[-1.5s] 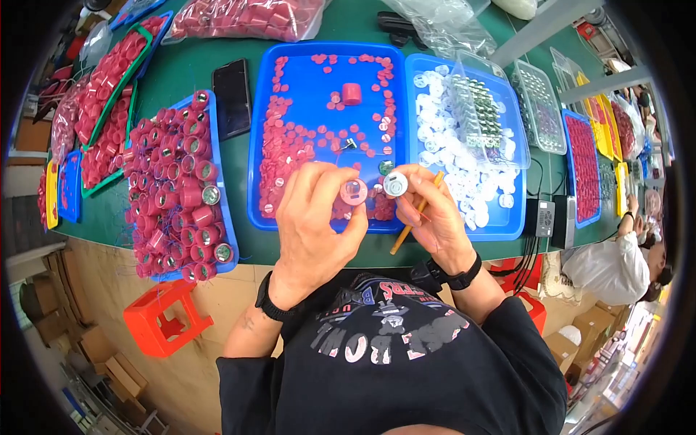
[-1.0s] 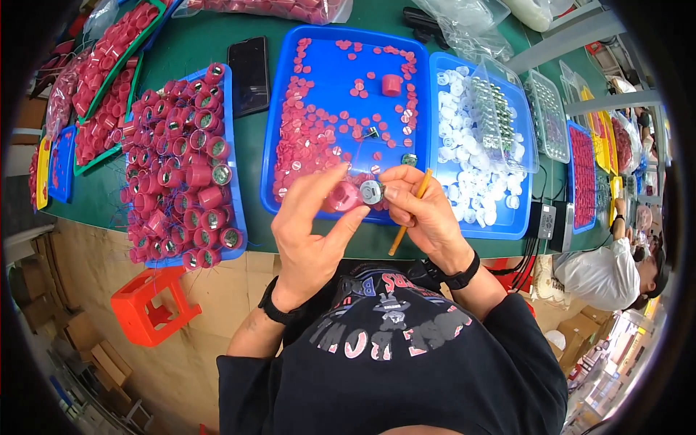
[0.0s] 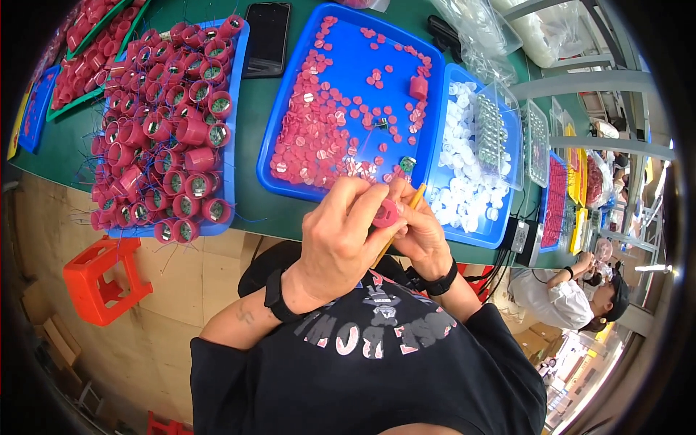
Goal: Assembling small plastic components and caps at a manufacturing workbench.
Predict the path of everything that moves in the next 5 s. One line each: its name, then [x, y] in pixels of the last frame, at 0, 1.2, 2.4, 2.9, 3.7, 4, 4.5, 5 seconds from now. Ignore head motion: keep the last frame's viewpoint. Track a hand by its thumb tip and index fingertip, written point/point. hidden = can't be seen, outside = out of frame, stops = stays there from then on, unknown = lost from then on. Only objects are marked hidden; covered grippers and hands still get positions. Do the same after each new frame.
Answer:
pink cylindrical cap: [385, 214] [380, 203] [380, 201] [357, 220] [344, 224] [336, 223] [344, 223] [325, 212]
yellow stick tool: [399, 225] [391, 227] [392, 226] [380, 249] [399, 221] [370, 239] [458, 167] [387, 182]
left hand: [395, 222]/[385, 190] [388, 207]/[375, 182] [386, 208]/[377, 183] [351, 233]/[354, 199] [339, 231]/[337, 213] [338, 230]/[337, 214] [341, 242]/[346, 234] [315, 212]/[324, 195]
right hand: [399, 202]/[395, 201] [396, 187]/[379, 187] [396, 192]/[376, 187] [364, 232]/[365, 223] [392, 197]/[366, 218] [346, 217]/[343, 235] [437, 142]/[427, 161] [376, 179]/[380, 174]

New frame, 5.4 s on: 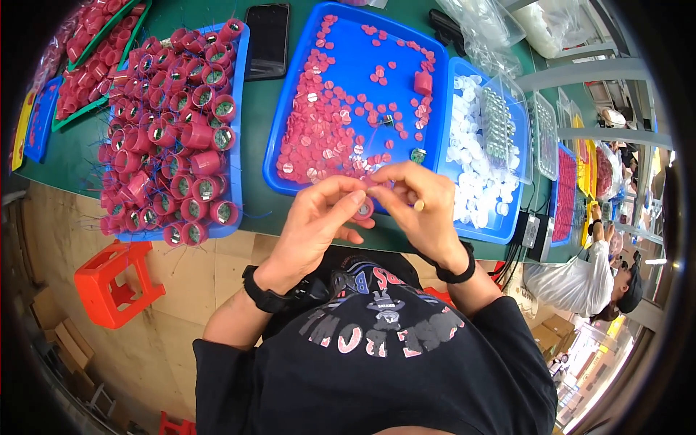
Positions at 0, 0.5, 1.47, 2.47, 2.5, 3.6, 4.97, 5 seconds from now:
pink cylindrical cap: [362, 207] [363, 206] [351, 201] [356, 212] [355, 213] [340, 210] hidden hidden
yellow stick tool: [416, 202] [406, 203] [395, 213] [391, 207] [389, 210] [384, 220] [435, 153] [430, 153]
small pink sticker disc: [367, 187] [367, 186] [367, 197] hidden hidden [344, 210] hidden hidden
left hand: [360, 198]/[368, 191] [363, 196]/[367, 193] [362, 218]/[349, 184] [363, 224]/[353, 194] [363, 226]/[353, 194] [352, 226]/[346, 193] [214, 183]/[193, 166] [222, 180]/[202, 162]
right hand: [375, 189]/[379, 177] [382, 189]/[380, 182] [377, 205]/[378, 197] [364, 207]/[366, 191] [366, 207]/[364, 190] [363, 217]/[361, 205] [432, 157]/[434, 148] [427, 158]/[430, 150]

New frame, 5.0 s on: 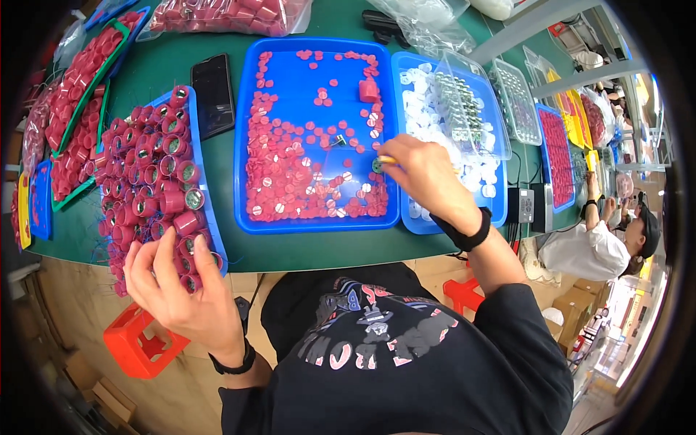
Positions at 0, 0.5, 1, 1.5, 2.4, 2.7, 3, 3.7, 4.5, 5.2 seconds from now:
pink cylindrical cap: [369, 91] [369, 91] [369, 91] [369, 91] [369, 91] [369, 91] [369, 91] [381, 99] [349, 213] [328, 209]
yellow stick tool: [389, 160] [482, 143] [486, 176] [432, 201] [407, 224] [402, 218] [439, 193] [448, 196] [415, 208] [397, 217]
round green circuit board with wires: [378, 165] [452, 133] [460, 163] [396, 196] [380, 204] [378, 200] [408, 182] [440, 176] [391, 203] [363, 204]
white plastic disc: hidden hidden hidden [375, 190] [373, 207] [372, 201] [403, 183] [435, 175] [387, 203] [360, 204]
left hand: [193, 242]/[171, 233] [409, 214]/[415, 198] [409, 200]/[421, 184] [381, 194]/[378, 175] [370, 219]/[371, 196] [373, 216]/[369, 188] [395, 186]/[383, 156] [365, 115]/[379, 84] [358, 226]/[351, 195] [335, 224]/[321, 186]
right hand: [388, 166]/[388, 157] [454, 139]/[453, 132] [462, 169]/[460, 162] [400, 200]/[400, 193] [387, 205]/[395, 201] [380, 199]/[391, 197] [413, 179]/[417, 174] [442, 176]/[441, 169] [394, 194]/[391, 185] [379, 203]/[373, 197]

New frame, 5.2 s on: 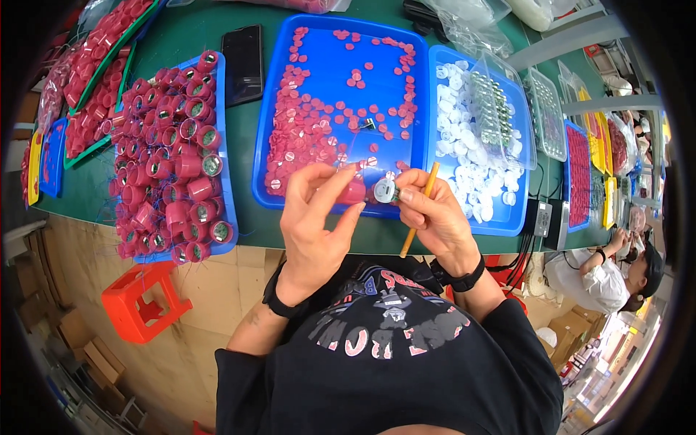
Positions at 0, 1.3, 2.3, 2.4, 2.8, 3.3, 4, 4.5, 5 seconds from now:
pink cylindrical cap: [351, 190] [384, 216] [374, 214] [371, 217] [350, 227] [349, 227] [350, 225] [357, 225] [342, 222]
yellow stick tool: [420, 209] [400, 216] [401, 228] [416, 218] [402, 218] [383, 219] [423, 192] [388, 160] [404, 200]
round green circuit board with wires: [387, 191] hidden hidden hidden [349, 227] [348, 227] [349, 225] hidden hidden
left hand: [356, 207]/[348, 166] [378, 226]/[374, 198] [375, 225]/[367, 198] [369, 233]/[360, 203] [344, 236]/[340, 216] [345, 235]/[340, 217] [348, 236]/[340, 219] [353, 243]/[363, 229] [340, 224]/[338, 205]
right hand: [403, 193]/[398, 185] [396, 201]/[390, 193] [393, 205]/[378, 184] [383, 219]/[383, 185] [363, 237]/[360, 216] [378, 193]/[357, 210] [459, 142]/[436, 174] [387, 160]/[378, 154] [368, 188]/[366, 181]

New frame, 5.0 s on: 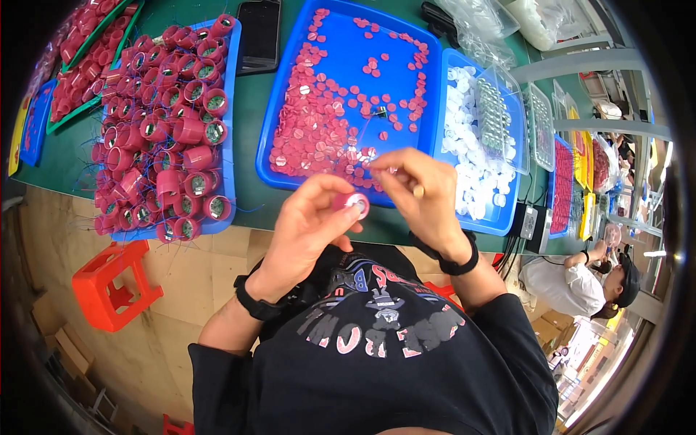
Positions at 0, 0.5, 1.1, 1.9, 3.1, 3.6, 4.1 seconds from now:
pink cylindrical cap: [355, 206] [362, 209] [359, 212] [350, 201] [355, 206] [356, 225] [342, 192]
yellow stick tool: [415, 189] [412, 216] [408, 184] [394, 211] [391, 190] [386, 219] [386, 199]
small pink sticker disc: [368, 166] [363, 188] [368, 198] [365, 200] hidden hidden [343, 192]
left hand: [353, 206]/[349, 187] [357, 197]/[364, 192] [368, 229]/[367, 196] [357, 219]/[350, 176] [361, 223]/[361, 188] [362, 234]/[360, 200] [351, 211]/[345, 172]
right hand: [380, 174]/[379, 166] [372, 193]/[372, 182] [370, 198]/[373, 199] [376, 206]/[379, 197] [364, 208]/[365, 189] [363, 220]/[354, 200] [365, 183]/[347, 178]

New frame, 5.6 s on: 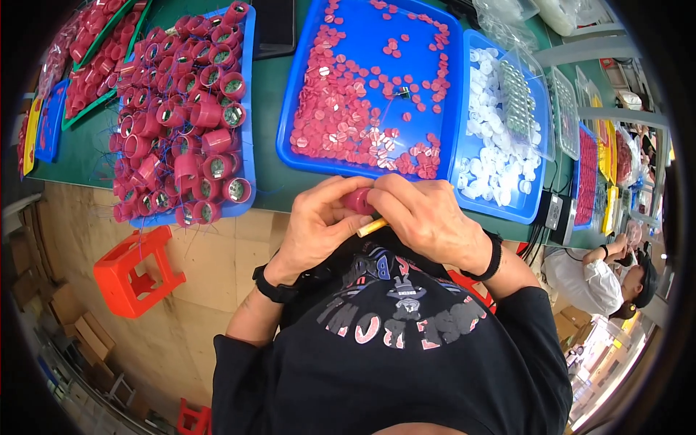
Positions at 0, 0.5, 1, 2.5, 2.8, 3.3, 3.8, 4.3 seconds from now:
pink cylindrical cap: [360, 200] [284, 217] hidden hidden hidden hidden hidden hidden
yellow stick tool: [373, 226] [400, 188] [375, 172] [311, 155] [304, 141] [283, 153] [265, 145] [269, 105]
blue tray of wired pink caps: [185, 117] [185, 117] [185, 117] [185, 117] [187, 119] [179, 120] [177, 108] [185, 82]
left hand: [367, 216]/[373, 181] [303, 225]/[275, 206] [175, 155]/[164, 139] [140, 246]/[131, 242] [168, 214]/[154, 196] [162, 203]/[146, 191] [148, 184]/[135, 170] [150, 155]/[140, 144]
right hand: [387, 213]/[384, 201] [375, 193]/[371, 178] [353, 179]/[347, 173] [278, 137]/[267, 107] [271, 118]/[276, 81] [248, 127]/[252, 84] [233, 118]/[239, 81] [243, 76]/[245, 50]

